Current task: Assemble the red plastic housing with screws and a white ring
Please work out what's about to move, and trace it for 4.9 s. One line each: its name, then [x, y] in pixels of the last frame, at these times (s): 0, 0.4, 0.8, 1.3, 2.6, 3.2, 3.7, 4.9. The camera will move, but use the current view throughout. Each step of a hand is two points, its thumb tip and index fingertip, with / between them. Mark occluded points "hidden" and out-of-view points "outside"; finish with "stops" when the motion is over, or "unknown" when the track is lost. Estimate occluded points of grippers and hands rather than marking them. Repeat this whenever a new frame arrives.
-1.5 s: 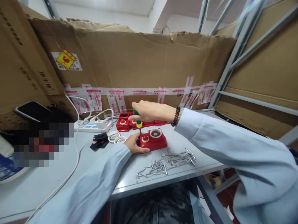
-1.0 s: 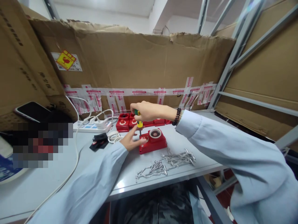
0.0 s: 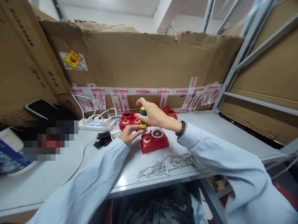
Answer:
green and yellow screwdriver: [143, 120] [140, 119] [142, 118] [142, 118] [150, 116] [176, 108] [160, 126] [157, 127]
left hand: [146, 132]/[147, 131] [147, 133]/[145, 128] [146, 131]/[147, 129] [146, 132]/[145, 131] [144, 131]/[141, 131] [158, 164]/[160, 164] [149, 152]/[149, 135] [154, 154]/[154, 136]
right hand: [137, 115]/[137, 107] [138, 117]/[137, 111] [141, 116]/[138, 107] [141, 116]/[137, 105] [148, 115]/[146, 104] [180, 99]/[181, 98] [157, 122]/[160, 113] [151, 127]/[155, 113]

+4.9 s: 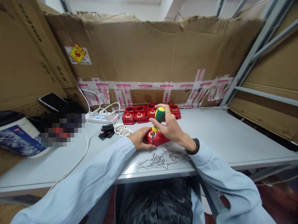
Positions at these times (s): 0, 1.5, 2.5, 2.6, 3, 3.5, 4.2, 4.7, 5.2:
green and yellow screwdriver: [157, 121] [153, 121] [151, 120] [151, 120] [152, 119] [148, 120] [152, 121] [151, 121] [149, 119]
left hand: [155, 147]/[155, 131] [154, 130]/[154, 127] [154, 134]/[155, 131] [148, 133]/[148, 130] [155, 116]/[161, 106] [147, 113]/[152, 103] [155, 117]/[156, 106] [154, 115]/[158, 105] [150, 111]/[154, 103]
right hand: [151, 120]/[156, 107] [149, 124]/[145, 117] [146, 128]/[142, 120] [146, 128]/[142, 120] [146, 127]/[145, 129] [146, 130]/[146, 131] [146, 133]/[145, 134] [143, 131]/[145, 133] [145, 129]/[147, 134]

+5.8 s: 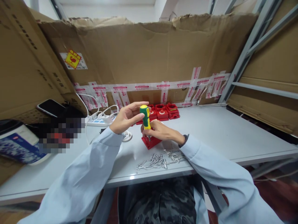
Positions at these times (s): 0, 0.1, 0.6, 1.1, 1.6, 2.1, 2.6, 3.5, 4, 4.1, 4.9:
green and yellow screwdriver: [146, 121] [145, 121] [147, 121] [147, 119] [160, 106] [155, 113] [154, 114] [155, 115] [159, 110] [162, 108] [169, 108]
red plastic housing cover: [151, 140] [151, 140] [151, 140] [151, 140] [155, 134] [155, 135] [155, 136] [154, 134] [154, 134] [156, 133] [153, 121]
white plastic ring: hidden hidden hidden hidden [156, 125] [156, 125] [156, 125] [156, 125] [156, 125] [156, 125] [155, 114]
left hand: [145, 116]/[148, 105] [149, 119]/[146, 106] [150, 117]/[148, 105] [146, 137]/[143, 127] [150, 140]/[153, 140] [150, 139]/[148, 139] [154, 134]/[146, 140] [151, 140]/[150, 142] [154, 147]/[154, 148] [153, 142]/[153, 137] [153, 130]/[148, 115]
right hand: [143, 131]/[144, 135] [142, 133]/[144, 134] [143, 131]/[145, 134] [143, 129]/[145, 134] [152, 111]/[150, 121] [148, 117]/[151, 125] [147, 119]/[155, 125] [148, 120]/[155, 125] [150, 115]/[154, 122] [154, 112]/[156, 118] [161, 110]/[167, 117]

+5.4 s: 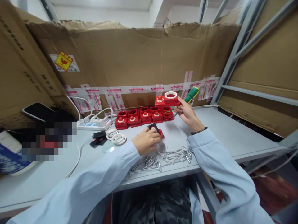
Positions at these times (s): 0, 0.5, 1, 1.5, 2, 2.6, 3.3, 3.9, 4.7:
green and yellow screwdriver: [189, 98] [188, 99] [184, 99] [174, 105] [172, 106] [174, 103] [166, 110] [162, 116] [160, 128]
red plastic housing cover: [168, 101] [167, 106] [167, 109] [166, 113] [165, 114] [162, 112] [151, 124] stops
white plastic ring: [171, 95] [168, 100] [165, 103] [161, 111] [161, 112] [159, 110] [147, 124] stops
black square insert with red center: [153, 128] [153, 128] [153, 128] [152, 130] [130, 123] [96, 137] stops
left hand: [159, 147]/[163, 142] [162, 139]/[159, 141] [107, 146]/[107, 145] [152, 136]/[155, 123] [132, 127]/[135, 119] [112, 129]/[110, 122] [151, 130]/[152, 114] [146, 128]/[150, 118] [147, 130]/[152, 120]
right hand: [177, 95]/[183, 104] [175, 98]/[178, 103] [173, 101]/[172, 103] [167, 106]/[172, 112] [166, 108]/[172, 113] [166, 105]/[172, 112] [156, 115]/[163, 121] [155, 118]/[160, 123] [158, 118]/[158, 120]

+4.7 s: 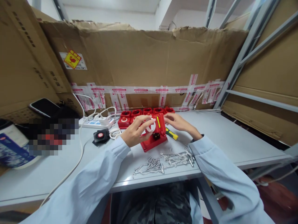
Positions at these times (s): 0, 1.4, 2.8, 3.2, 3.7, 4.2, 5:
red plastic housing cover: [157, 124] [152, 129] [157, 122] [157, 121] [153, 128] [152, 128] [155, 123]
white plastic ring: [150, 125] [145, 131] [150, 125] [150, 123] [146, 127] [145, 128] [148, 125]
left hand: [150, 130]/[157, 121] [145, 121]/[150, 123] [146, 129]/[149, 117] [149, 130]/[149, 129] [146, 123]/[146, 131] [147, 125]/[146, 129] [149, 130]/[149, 129]
right hand: [162, 119]/[162, 121] [152, 143]/[157, 110] [154, 135]/[165, 103] [154, 135]/[165, 102] [151, 141]/[157, 108] [151, 140]/[154, 110] [153, 136]/[160, 105]

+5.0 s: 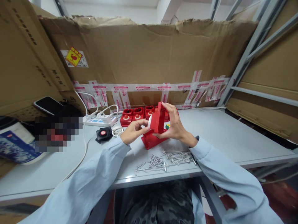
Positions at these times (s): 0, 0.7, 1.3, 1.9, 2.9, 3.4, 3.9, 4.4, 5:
red plastic housing cover: [158, 120] [159, 117] [163, 117] [152, 127] [156, 123] [162, 117] stops
white plastic ring: [150, 123] [124, 120] [121, 125] [117, 130] [117, 130] [117, 130] [118, 129] [118, 120] [142, 130]
left hand: [151, 128]/[151, 127] [128, 121]/[126, 122] [142, 130]/[144, 115] [150, 137]/[150, 118] [152, 135]/[152, 116] [118, 125]/[117, 124] [120, 127]/[119, 123] [119, 117]/[120, 117] [142, 127]/[147, 126]
right hand: [155, 134]/[163, 102] [156, 132]/[164, 101] [162, 122]/[159, 106] [164, 133]/[159, 115] [159, 130]/[158, 115] [161, 125]/[163, 112] [160, 127]/[162, 113] [160, 129]/[162, 113] [161, 123]/[165, 111]

